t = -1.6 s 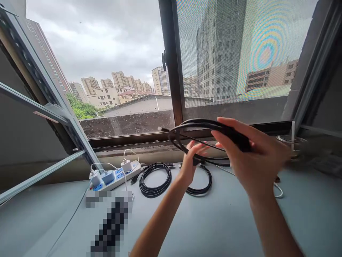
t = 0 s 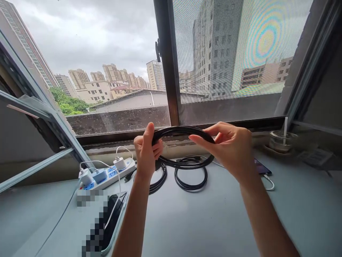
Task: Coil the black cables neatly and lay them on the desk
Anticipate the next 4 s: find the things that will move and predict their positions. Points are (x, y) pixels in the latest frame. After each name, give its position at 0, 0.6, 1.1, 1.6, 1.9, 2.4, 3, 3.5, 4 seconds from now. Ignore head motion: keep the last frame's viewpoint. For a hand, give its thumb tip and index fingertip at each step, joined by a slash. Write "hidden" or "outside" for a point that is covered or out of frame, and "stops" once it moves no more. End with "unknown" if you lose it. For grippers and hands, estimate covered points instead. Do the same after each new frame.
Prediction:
coiled black HDMI cable: (183, 147) (203, 153) (210, 152) (208, 156) (192, 169) (192, 173) stops
left hand: (153, 123)/(152, 152) (173, 131)/(165, 159) (181, 130)/(177, 153) (191, 142)/(191, 154) (183, 155)/(182, 159) (182, 164)/(181, 159) (182, 163)/(182, 158) (181, 163)/(182, 158) (181, 161)/(181, 162)
right hand: (190, 137)/(201, 137) (216, 127)/(209, 147) (216, 127)/(211, 116) (200, 137)/(204, 133) (194, 158)/(192, 152) (194, 160)/(193, 158) (192, 159)/(193, 158) (192, 161)/(193, 158) (194, 159)/(195, 158)

